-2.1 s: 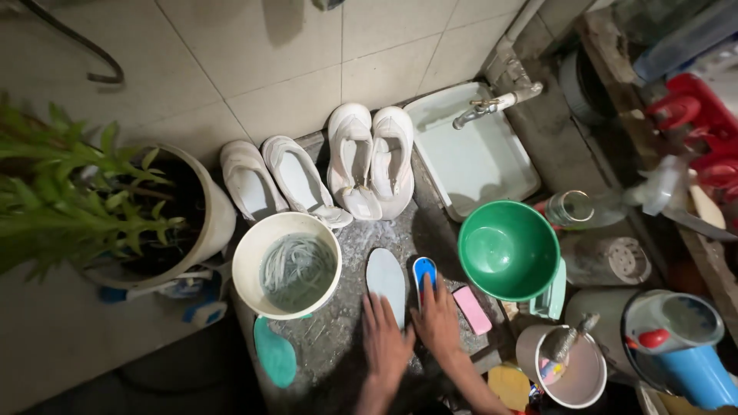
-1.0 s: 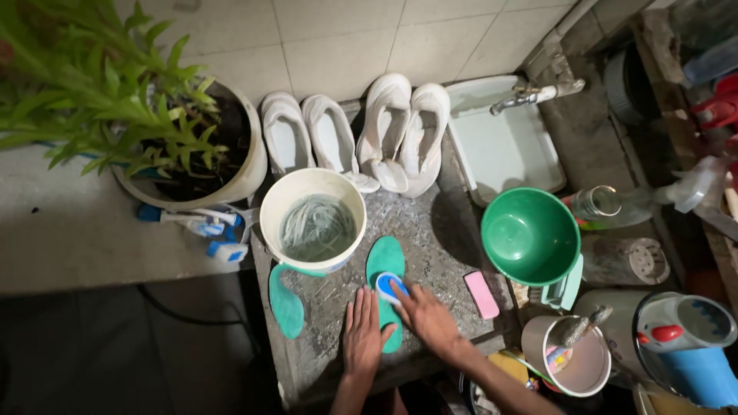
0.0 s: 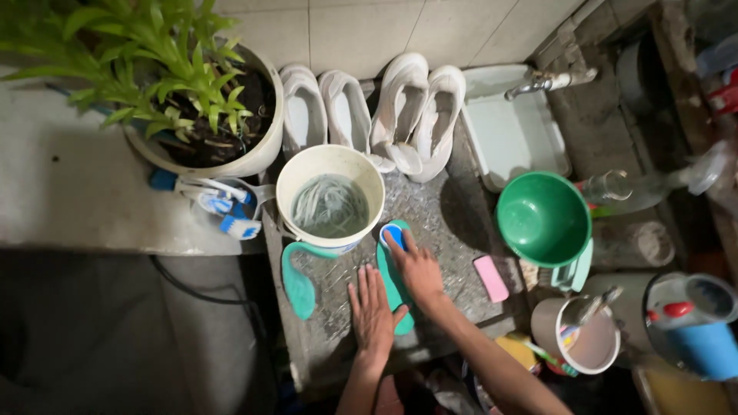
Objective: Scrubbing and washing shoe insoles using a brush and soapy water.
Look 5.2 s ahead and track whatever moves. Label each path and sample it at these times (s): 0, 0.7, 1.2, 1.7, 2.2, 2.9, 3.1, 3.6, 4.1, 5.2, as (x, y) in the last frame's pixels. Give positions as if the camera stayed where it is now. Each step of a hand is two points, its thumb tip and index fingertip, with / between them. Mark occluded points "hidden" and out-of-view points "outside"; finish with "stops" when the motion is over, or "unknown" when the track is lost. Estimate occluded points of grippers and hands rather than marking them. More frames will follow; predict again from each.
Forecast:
blue and white scrub brush: (400, 246) (390, 241) (403, 245) (461, 211) (468, 244) (413, 271) (408, 251) (409, 234) (419, 267) (439, 236)
green and pale grey insole: (394, 277) (393, 276) (390, 279) (407, 270) (415, 242) (400, 255) (404, 253) (400, 255) (399, 278) (418, 246)
left hand: (409, 305)/(376, 270) (403, 308)/(369, 272) (404, 309)/(380, 266) (417, 252)/(397, 221) (411, 206)/(403, 194) (394, 300)/(366, 284) (406, 291)/(380, 265) (407, 288)/(377, 262) (406, 292)/(378, 264) (425, 272)/(403, 241)
right hand: (399, 262)/(391, 236) (387, 263)/(377, 236) (398, 259)/(395, 233) (459, 221)/(466, 196) (467, 250)/(475, 232) (410, 290)/(402, 266) (413, 270)/(398, 248) (407, 252)/(400, 229) (420, 272)/(407, 249) (430, 250)/(425, 217)

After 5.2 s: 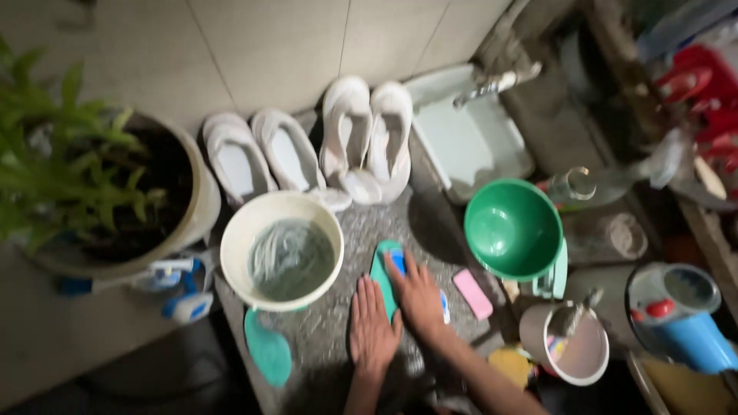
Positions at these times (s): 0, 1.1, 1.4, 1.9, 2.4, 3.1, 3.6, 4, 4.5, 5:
blue and white scrub brush: (406, 271) (401, 230) (432, 256) (388, 266) (375, 261) (371, 247) (377, 250) (383, 259) (391, 278) (390, 314)
green and pale grey insole: (386, 284) (388, 276) (387, 269) (371, 266) (369, 269) (369, 269) (372, 273) (375, 270) (377, 286) (385, 286)
left hand: (398, 311)/(370, 282) (396, 321)/(375, 297) (372, 289)/(370, 277) (396, 324)/(383, 302) (388, 317)/(382, 297) (387, 312)/(372, 300) (391, 314)/(372, 297) (389, 320)/(371, 302) (353, 317)/(345, 301) (279, 360)/(240, 333)
right hand: (400, 287)/(388, 254) (387, 236)/(381, 211) (438, 243)/(440, 226) (373, 279)/(365, 251) (371, 275)/(352, 250) (367, 260)/(351, 234) (365, 262)/(355, 236) (374, 276)/(363, 247) (377, 289)/(370, 260) (376, 327)/(375, 292)

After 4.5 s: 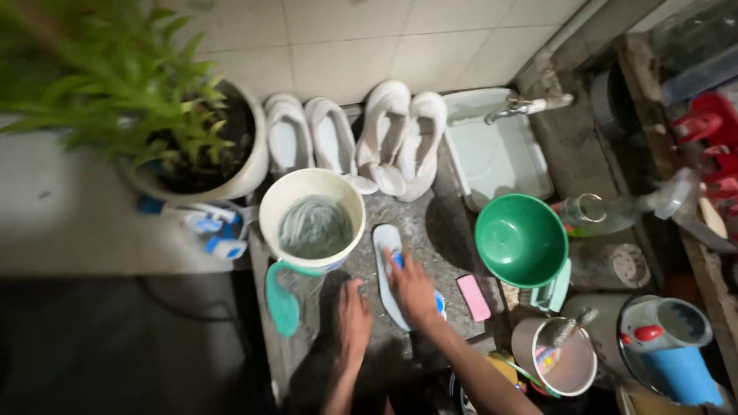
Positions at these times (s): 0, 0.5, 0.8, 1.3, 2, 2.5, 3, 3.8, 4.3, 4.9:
blue and white scrub brush: (405, 269) (397, 302) (435, 275) (442, 292) (403, 291) (398, 277) (388, 233) (402, 261) (408, 255) (407, 236)
green and pale grey insole: (390, 277) (397, 279) (424, 258) (425, 251) stops
green and pale grey insole: (280, 297) (280, 292) (300, 293) (389, 275) (391, 276) (386, 277) (381, 278) (390, 286) (392, 283) (394, 278)
left hand: (364, 297)/(359, 281) (293, 318)/(265, 286) (307, 318)/(294, 296) (392, 309)/(394, 286) (400, 323)/(375, 288) (401, 329)/(371, 287) (395, 321)/(368, 281) (404, 329)/(375, 291) (409, 332)/(379, 291) (406, 321)/(376, 286)
right hand: (389, 277)/(388, 248) (383, 311)/(388, 279) (418, 282)/(430, 255) (430, 286)/(446, 269) (389, 299)/(386, 270) (381, 283)/(381, 257) (374, 246)/(376, 222) (383, 262)/(387, 238) (388, 256)/(393, 233) (387, 241)/(393, 221)

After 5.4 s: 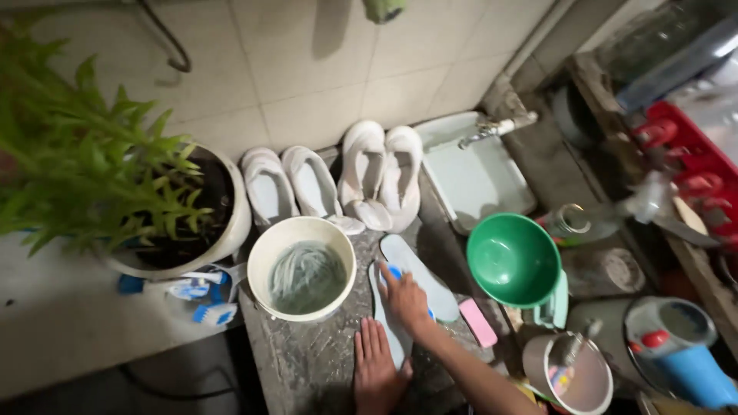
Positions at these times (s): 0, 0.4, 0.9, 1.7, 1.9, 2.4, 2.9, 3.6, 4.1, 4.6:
blue and white scrub brush: (401, 282) (392, 268) (393, 280) (389, 258) (405, 334) (411, 338) (431, 306) (443, 302) (398, 324) (393, 295)
left hand: (410, 355)/(376, 320) (410, 353)/(376, 320) (414, 352)/(369, 319) (411, 351)/(368, 317) (405, 347)/(369, 320) (399, 346)/(371, 312) (399, 284)/(386, 248) (370, 337)/(362, 326) (393, 347)/(365, 323) (398, 342)/(360, 318)
right hand: (381, 289)/(383, 263) (374, 271)/(377, 247) (377, 287)/(377, 263) (374, 272)/(373, 248) (391, 347)/(385, 318) (396, 351)/(387, 318) (426, 312)/(440, 296) (442, 307)/(449, 289) (388, 340)/(377, 308) (378, 310)/(370, 284)

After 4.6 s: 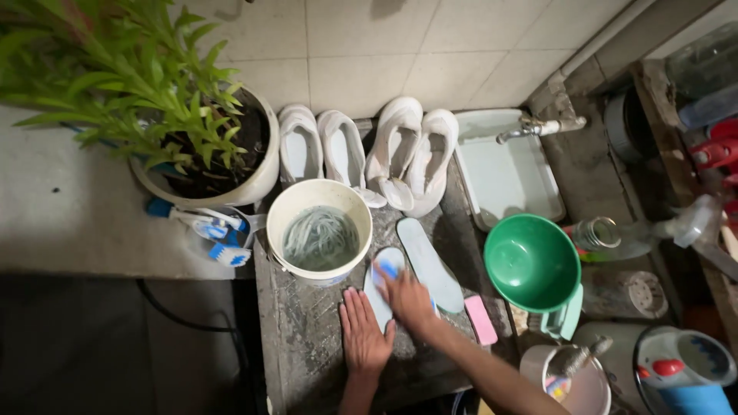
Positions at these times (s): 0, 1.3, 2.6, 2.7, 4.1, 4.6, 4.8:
blue and white scrub brush: (394, 277) (404, 261) (399, 249) (409, 248) (391, 280) (389, 253) (389, 293)
left hand: (392, 322)/(358, 292) (387, 324)/(368, 288) (394, 324)/(371, 287) (384, 324)/(372, 292) (391, 341)/(364, 308) (391, 333)/(359, 305) (391, 333)/(359, 301)
right hand: (377, 289)/(374, 261) (387, 261)/(396, 237) (384, 248)/(393, 228) (400, 245)/(411, 230) (371, 283)/(373, 256) (371, 256)/(376, 239) (371, 294)/(375, 268)

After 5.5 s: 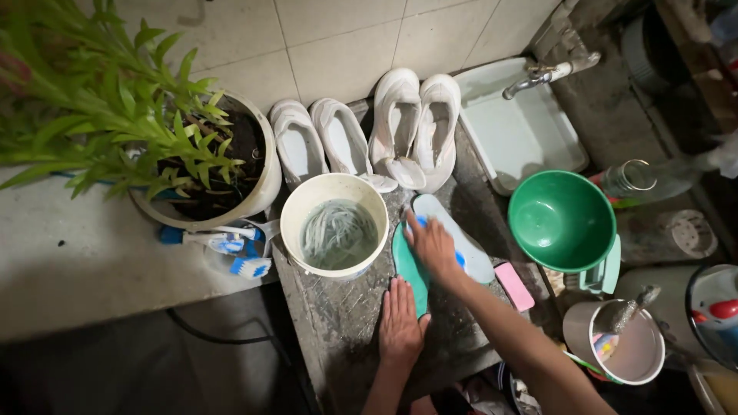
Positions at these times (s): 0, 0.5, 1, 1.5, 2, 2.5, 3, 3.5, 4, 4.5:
blue and white scrub brush: (429, 232) (434, 254) (439, 271) (421, 302) (429, 309) (463, 262) (473, 284) (419, 225) (418, 217) (378, 314)
green and pale grey insole: (411, 272) (409, 274) (412, 279) (411, 280) (413, 289) (420, 302) (414, 262) (406, 269) (406, 264) (399, 261)
left hand: (428, 316)/(404, 285) (425, 318)/(401, 287) (428, 320)/(397, 294) (424, 338)/(392, 298) (402, 336)/(373, 305) (420, 323)/(418, 309) (425, 284)/(420, 256) (423, 315)/(402, 289) (433, 321)/(405, 290) (417, 323)/(403, 302)
right hand: (407, 232)/(409, 211) (413, 259)/(414, 236) (420, 275)/(419, 247) (408, 307)/(403, 283) (414, 316)/(408, 285) (455, 267)/(467, 243) (473, 289)/(482, 264) (410, 233)/(403, 210) (410, 222)/(405, 205) (382, 299)/(385, 288)

